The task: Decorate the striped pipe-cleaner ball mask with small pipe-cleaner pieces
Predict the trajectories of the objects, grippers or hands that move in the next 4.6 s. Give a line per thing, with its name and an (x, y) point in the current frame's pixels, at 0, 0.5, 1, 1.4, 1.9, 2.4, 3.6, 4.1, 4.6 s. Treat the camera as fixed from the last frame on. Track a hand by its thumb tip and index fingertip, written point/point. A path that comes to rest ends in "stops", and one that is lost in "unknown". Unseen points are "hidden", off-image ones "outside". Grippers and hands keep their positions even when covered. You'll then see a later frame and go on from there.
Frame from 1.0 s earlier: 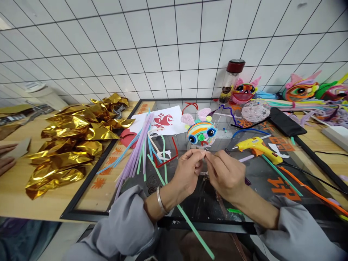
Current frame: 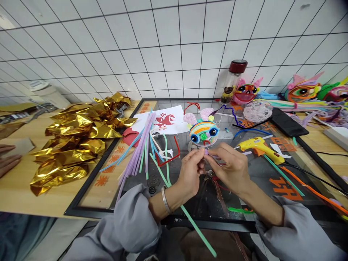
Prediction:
lavender pipe cleaner: (214, 156) (220, 153) (218, 155) (212, 157) (213, 159) (218, 152) (219, 112) (226, 118) (233, 128)
red-handled scissors: (209, 174) (209, 174) (209, 174) (209, 174) (209, 174) (209, 174) (221, 164) (219, 164) (216, 163)
left hand: (207, 149)/(202, 159) (208, 148)/(209, 155) (213, 154)/(208, 162) (212, 155)/(207, 162) (213, 155)/(209, 162) (204, 150)/(202, 155) (198, 139)/(194, 146) (202, 143)/(198, 150) (208, 151)/(203, 155)
right hand: (208, 154)/(207, 157) (213, 155)/(212, 154) (213, 158)/(210, 157) (213, 159)/(212, 165) (215, 160)/(215, 167) (222, 155)/(217, 149) (219, 171)/(213, 157) (214, 167)/(215, 153) (210, 163)/(211, 150)

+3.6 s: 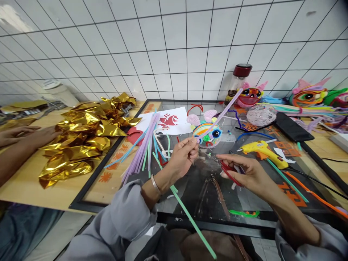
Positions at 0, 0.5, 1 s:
lavender pipe cleaner: (222, 115) (229, 120) (235, 130)
left hand: (201, 140)/(196, 147) (205, 145)/(200, 151) (211, 152)/(205, 156)
right hand: (221, 172)/(215, 159) (216, 169)/(217, 155) (212, 165)/(213, 152)

